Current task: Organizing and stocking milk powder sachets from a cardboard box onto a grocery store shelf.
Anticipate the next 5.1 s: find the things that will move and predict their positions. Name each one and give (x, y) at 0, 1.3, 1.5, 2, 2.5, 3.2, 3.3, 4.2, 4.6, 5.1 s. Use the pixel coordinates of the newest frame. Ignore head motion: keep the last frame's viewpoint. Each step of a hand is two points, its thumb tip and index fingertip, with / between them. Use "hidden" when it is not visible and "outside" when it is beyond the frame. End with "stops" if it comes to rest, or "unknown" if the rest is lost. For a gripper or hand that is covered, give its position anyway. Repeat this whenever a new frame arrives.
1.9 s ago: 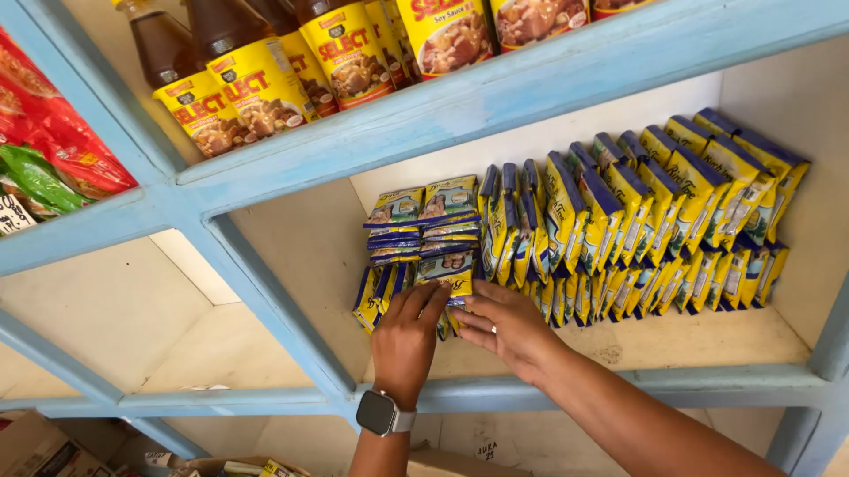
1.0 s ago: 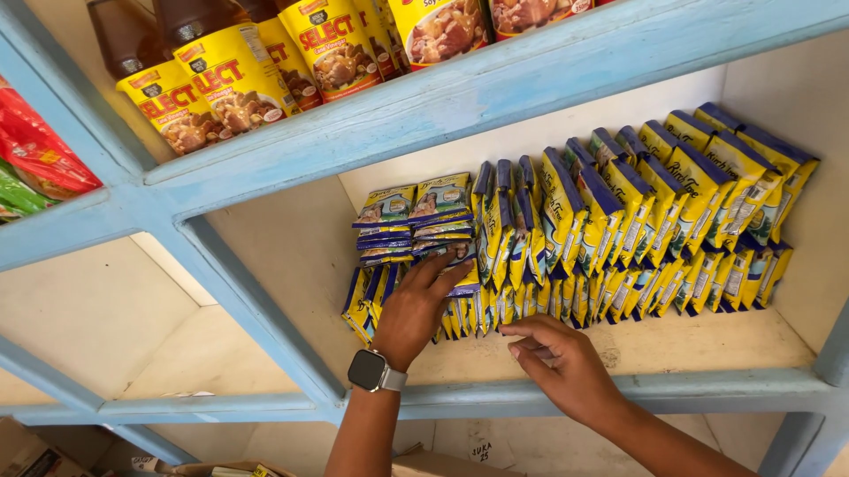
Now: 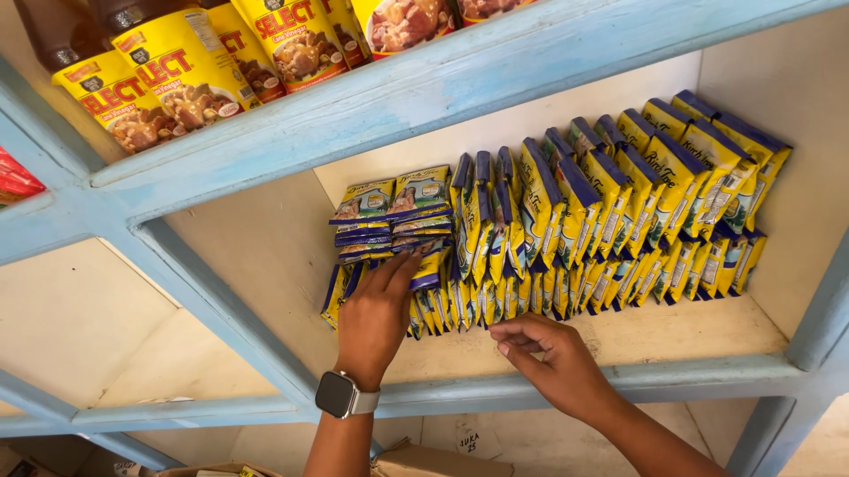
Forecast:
yellow and blue Birch Tree milk sachet: hidden hidden hidden outside outside outside outside (409, 284) (422, 268) (418, 278)
left hand: (411, 288)/(415, 255) (402, 350)/(389, 302) outside/(393, 466) outside outside outside outside (390, 304)/(380, 276) (395, 268)/(394, 253) (372, 262)/(400, 251)
right hand: (504, 348)/(494, 333) (512, 358)/(503, 341) (499, 431)/(489, 418) outside outside outside outside (441, 336)/(449, 268) (431, 335)/(403, 275) (426, 318)/(402, 253)

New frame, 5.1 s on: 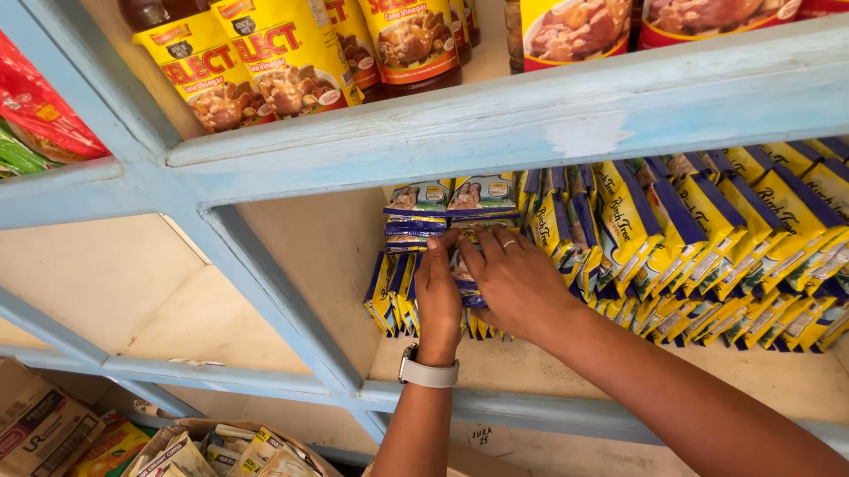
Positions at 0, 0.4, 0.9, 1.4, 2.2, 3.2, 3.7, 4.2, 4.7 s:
yellow and blue Birch Tree milk sachet: (475, 265) (479, 266) (478, 285) stops
left hand: (429, 241)/(456, 232) (436, 240)/(459, 231) (392, 332)/(411, 303) outside outside outside outside outside outside
right hand: (479, 308)/(464, 236) (499, 328)/(465, 244) (481, 389)/(457, 305) outside outside outside outside outside outside

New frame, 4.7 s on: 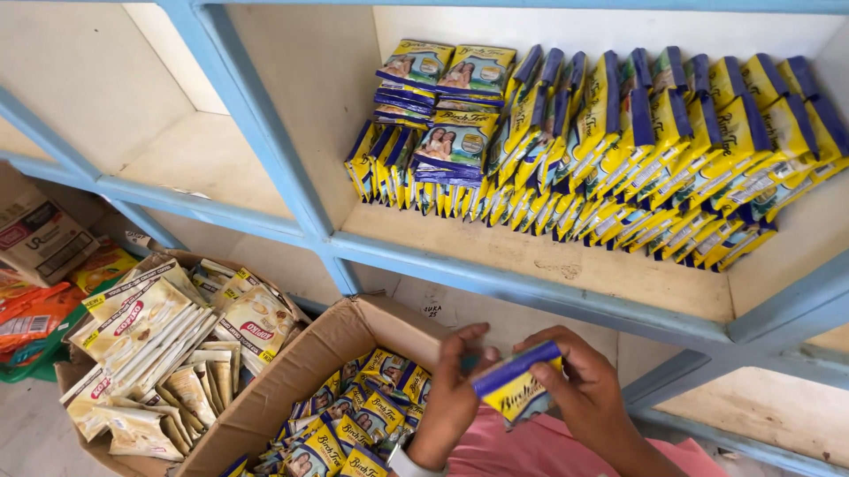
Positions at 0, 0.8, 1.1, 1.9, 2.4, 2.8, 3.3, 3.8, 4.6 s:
yellow and blue Birch Tree milk sachet: (520, 384) (422, 299) (412, 256) (394, 141) (398, 138) (390, 146) stops
left hand: (495, 357)/(484, 327) (413, 303)/(399, 266) (399, 294)/(380, 264) (376, 150)/(372, 134) (382, 144)/(378, 134) (377, 166)/(354, 138) (371, 248)/(351, 212) (376, 476)/(373, 449) (403, 343)/(398, 337)
right hand: (535, 367)/(528, 358) (444, 338)/(451, 289) (427, 291)/(437, 258) (401, 265)/(392, 237) (450, 195)/(431, 124) (449, 195)/(435, 127) (400, 301)/(381, 239) (413, 450)/(415, 430) (452, 398)/(444, 386)

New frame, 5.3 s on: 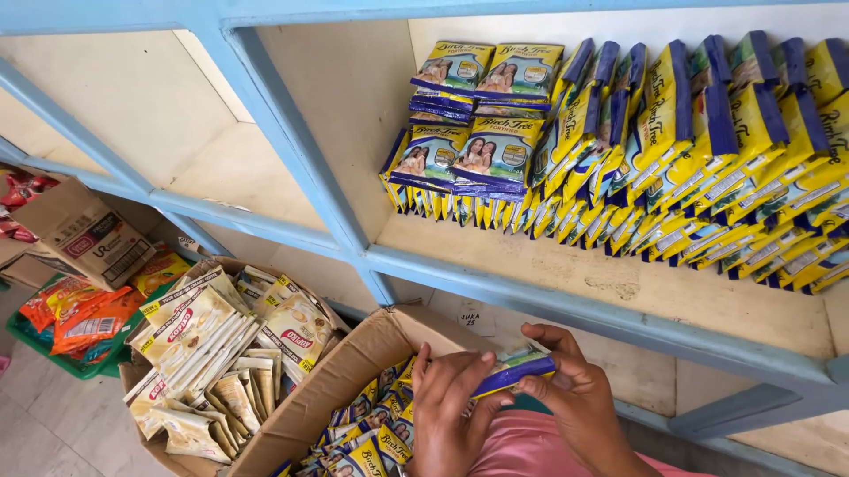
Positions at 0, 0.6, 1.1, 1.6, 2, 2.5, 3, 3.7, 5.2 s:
yellow and blue Birch Tree milk sachet: (511, 368) (517, 375) (521, 374) (516, 398) (459, 366) (435, 134) (444, 131) (442, 125) hidden
left hand: (512, 397)/(490, 356) (514, 414)/(497, 381) (518, 421)/(495, 390) (504, 408)/(480, 394) (425, 347)/(416, 336) (413, 150)/(412, 128) (414, 130)/(412, 118) (464, 164)/(440, 124) outside/(407, 475)
right hand: (522, 383)/(520, 370) (526, 400)/(522, 383) (535, 414)/(530, 383) (520, 405)/(537, 389) (486, 388)/(508, 351) (461, 189)/(466, 124) (474, 197)/(460, 127) (477, 204)/(466, 125) outside/(457, 471)

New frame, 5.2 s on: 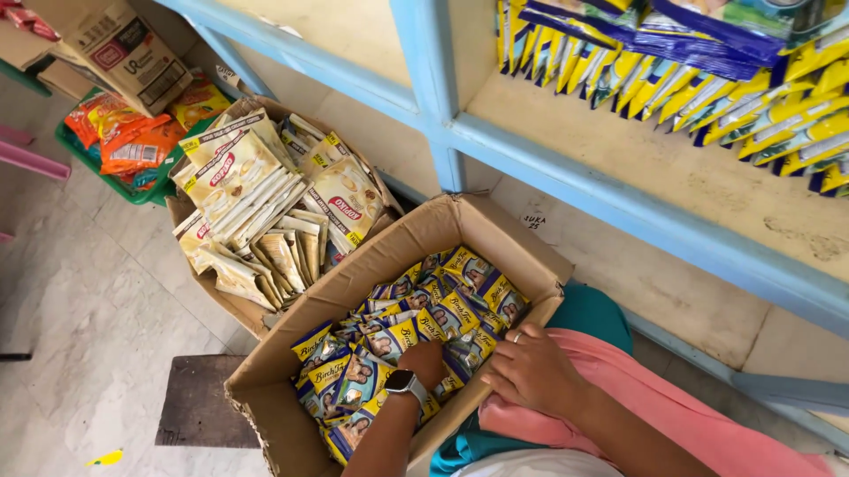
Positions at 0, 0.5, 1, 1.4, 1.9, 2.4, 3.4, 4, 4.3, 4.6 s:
yellow and blue Birch Tree milk sachet: hidden (493, 315) (512, 333) (547, 319) (596, 310) (604, 338) outside outside outside outside
left hand: (447, 374)/(437, 349) (489, 309)/(472, 301) (368, 241)/(374, 266) (559, 358)/(553, 320) (574, 334)/(568, 314) (585, 339)/(586, 324) outside outside outside outside
right hand: (484, 378)/(502, 373) (494, 347)/(519, 278) (545, 372)/(536, 360) (555, 339)/(540, 307) (587, 327)/(605, 311) (601, 327)/(607, 316) outside (795, 71)/outside (798, 30)/outside (809, 22)/outside

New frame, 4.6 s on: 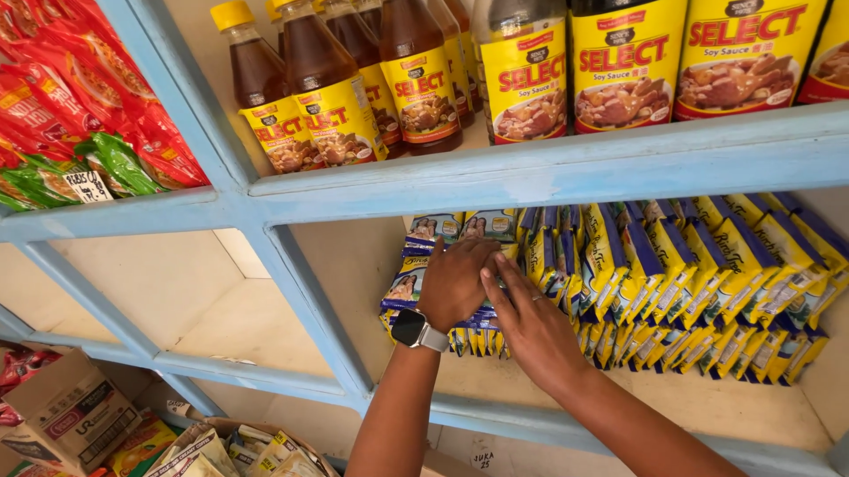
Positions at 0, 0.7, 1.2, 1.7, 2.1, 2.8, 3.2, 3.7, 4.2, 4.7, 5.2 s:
yellow and blue Birch Tree milk sachet: (486, 273) (491, 269) (480, 281) (493, 270) (494, 267) (599, 443) (671, 442) (651, 406) (657, 404) (675, 409) (710, 408)
left hand: (496, 266)/(497, 246) (474, 259)/(475, 249) (460, 312)/(470, 280) (479, 310)/(480, 281) (470, 287)/(480, 276) unknown
right hand: (501, 314)/(486, 268) (497, 318)/(484, 278) (499, 334)/(496, 292) (497, 321)/(516, 316) (502, 342)/(501, 325) (625, 455)/(614, 409) outside/(750, 466) outside/(754, 447) outside/(679, 414) (688, 453)/(705, 394) (703, 448)/(751, 393)

